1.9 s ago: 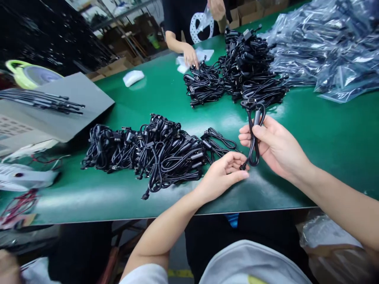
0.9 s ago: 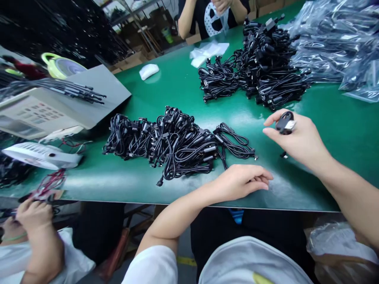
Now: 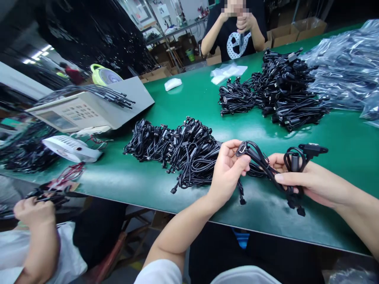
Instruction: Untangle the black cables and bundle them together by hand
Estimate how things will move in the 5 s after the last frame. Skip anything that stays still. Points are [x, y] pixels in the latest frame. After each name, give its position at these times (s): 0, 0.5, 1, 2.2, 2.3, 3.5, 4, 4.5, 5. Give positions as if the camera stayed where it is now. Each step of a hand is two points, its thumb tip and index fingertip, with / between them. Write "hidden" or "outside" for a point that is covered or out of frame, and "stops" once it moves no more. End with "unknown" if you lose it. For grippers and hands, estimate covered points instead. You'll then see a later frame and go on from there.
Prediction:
coiled black cable: [296, 167] [291, 165] [287, 169] [286, 171] [286, 173] [310, 164] [261, 164] [301, 168] [290, 171]
coiled black cable: [266, 170] [269, 171] [269, 170] [275, 179] [274, 181] [292, 161] [254, 164] [285, 163] [276, 168]
coiled black cable: [246, 162] [246, 162] [246, 162] [246, 162] [246, 162] [246, 162] [246, 162] [252, 158] [255, 163]
left hand: [249, 155]/[240, 148] [257, 163]/[249, 158] [256, 159]/[254, 156] [252, 157]/[259, 152] [251, 158]/[259, 152] [285, 205]/[280, 197] [290, 228]/[288, 226] [252, 155]/[247, 147] [263, 170]/[254, 153]
right hand: [270, 176]/[261, 170] [268, 168]/[260, 174] [264, 169]/[262, 176] [262, 170]/[270, 181] [262, 171]/[269, 182] [292, 143]/[288, 142] [258, 168]/[260, 167] [267, 176]/[272, 169] [260, 182]/[266, 179]

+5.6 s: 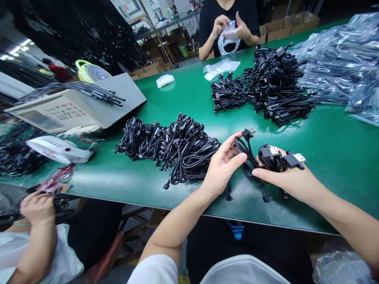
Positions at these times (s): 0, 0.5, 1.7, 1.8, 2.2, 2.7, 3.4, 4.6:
coiled black cable: [284, 164] [285, 163] [278, 174] [275, 168] [299, 148] [311, 141] [290, 152] [294, 149]
coiled black cable: [269, 159] [270, 159] [264, 168] [263, 164] [287, 150] [298, 143] [280, 153] [286, 155]
coiled black cable: [249, 158] [249, 159] [244, 179] [245, 176] [272, 152] [278, 147] [266, 153] [267, 158]
left hand: [246, 154]/[240, 134] [244, 153]/[236, 136] [235, 149]/[247, 147] [240, 152]/[249, 148] [261, 171]/[260, 149] [266, 171]/[267, 174] [262, 168]/[263, 173] [265, 170]/[276, 168]
right hand: [251, 169]/[257, 165] [251, 169]/[256, 164] [247, 175]/[252, 171] [244, 177]/[252, 175] [270, 146]/[271, 138] [282, 139]/[278, 132] [261, 154]/[259, 150] [268, 145]/[265, 142]

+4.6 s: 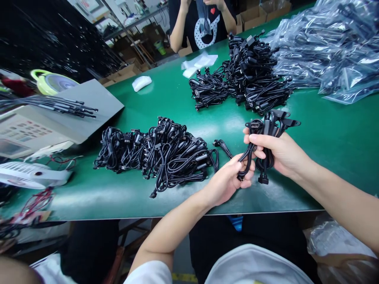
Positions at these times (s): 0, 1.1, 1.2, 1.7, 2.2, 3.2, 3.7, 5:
coiled black cable: [271, 138] [270, 140] [269, 139] [259, 118] [207, 83] hidden hidden hidden
coiled black cable: [264, 144] [262, 145] [262, 144] [254, 122] [203, 86] hidden hidden hidden
coiled black cable: [251, 150] [249, 152] [248, 152] [249, 126] [199, 88] hidden hidden hidden
coiled black cable: [224, 148] [224, 148] [224, 148] [224, 148] [224, 148] [243, 138] [243, 155] [268, 137]
left hand: [246, 163]/[257, 158] [242, 160]/[255, 164] [243, 161]/[255, 164] [252, 174]/[254, 159] [264, 188]/[270, 184] [238, 153]/[236, 151] [239, 153]/[233, 155] [259, 177]/[253, 171]
right hand: [247, 137]/[244, 134] [248, 139]/[243, 134] [248, 139]/[244, 134] [237, 120]/[243, 120] [195, 78]/[202, 66] [245, 145]/[245, 148] [239, 166]/[244, 171] [259, 133]/[262, 139]

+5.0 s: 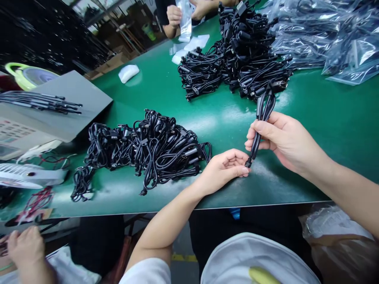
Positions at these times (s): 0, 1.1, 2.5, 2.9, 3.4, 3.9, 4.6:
coiled black cable: [260, 126] [265, 151] [250, 158] [252, 151] [269, 132] [269, 135] [286, 144]
coiled black cable: [206, 152] [241, 151] [240, 161] [241, 155] [253, 134] [255, 138] [258, 139]
left hand: [252, 170]/[247, 164] [239, 165]/[234, 152] [231, 150]/[220, 141] [229, 149]/[223, 140] [254, 172]/[251, 168] [252, 173]/[258, 170] [257, 176]/[259, 175]
right hand: [250, 122]/[254, 128] [238, 146]/[232, 153] [229, 160]/[238, 164] [232, 148]/[237, 153] [245, 132]/[247, 132] [245, 129]/[253, 130] [249, 150]/[247, 127]

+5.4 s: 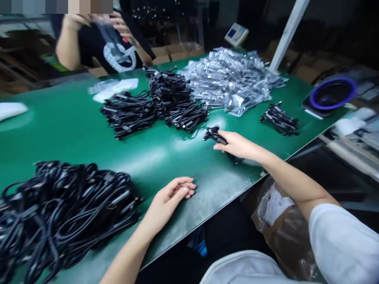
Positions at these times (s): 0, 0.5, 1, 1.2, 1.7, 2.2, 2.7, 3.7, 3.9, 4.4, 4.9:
coiled black cable: [220, 140] [210, 141] [199, 142] [173, 160] [186, 161] [190, 156] [180, 167] [180, 167] [181, 173] [176, 179] [187, 150]
coiled black cable: hidden hidden hidden [93, 216] [167, 169] [174, 163] [166, 173] [163, 170] [169, 173] [169, 181] [179, 154]
left hand: [190, 185]/[193, 181] [193, 187]/[196, 183] [126, 231]/[130, 208] [88, 221]/[87, 205] [164, 178]/[177, 170] [158, 171]/[161, 170] [163, 175]/[160, 174] [158, 174]/[157, 169] [156, 174]/[165, 160] [165, 168]/[169, 157] [190, 182]/[185, 171]

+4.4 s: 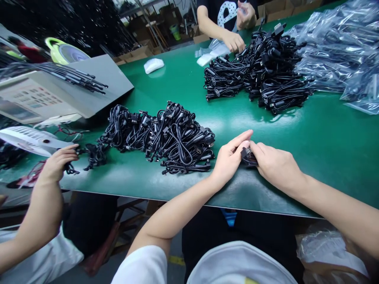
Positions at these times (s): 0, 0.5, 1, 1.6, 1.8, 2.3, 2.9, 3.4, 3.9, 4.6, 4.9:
coiled black cable: [250, 158] [295, 136] [314, 133] [297, 143] [298, 146] [294, 145] [271, 154] [276, 154] [276, 153] [279, 156] [288, 150]
coiled black cable: [245, 156] [280, 137] [288, 137] [290, 143] [287, 146] [282, 139] [261, 147] [264, 148] [264, 149] [267, 151] [276, 142]
coiled black cable: [181, 146] [181, 146] [181, 146] [178, 149] [177, 150] [259, 138] [243, 148] [249, 147] [249, 147] [254, 152] [263, 142]
left hand: [250, 143]/[255, 134] [273, 171]/[266, 155] [275, 170]/[272, 169] [191, 152]/[180, 138] [184, 150]/[183, 140] [266, 146]/[254, 132] [252, 141]/[243, 141] [246, 134]/[241, 130] [243, 133]/[240, 123] [247, 138]/[244, 129] [257, 147]/[248, 132]
right hand: [259, 153]/[250, 147] [277, 121]/[273, 127] [292, 123]/[282, 123] [269, 140]/[267, 140] [266, 144]/[263, 144] [266, 141]/[259, 144] [245, 163]/[250, 159] [250, 161]/[258, 157] [250, 161]/[259, 156] [253, 155]/[259, 156] [261, 145]/[262, 144]

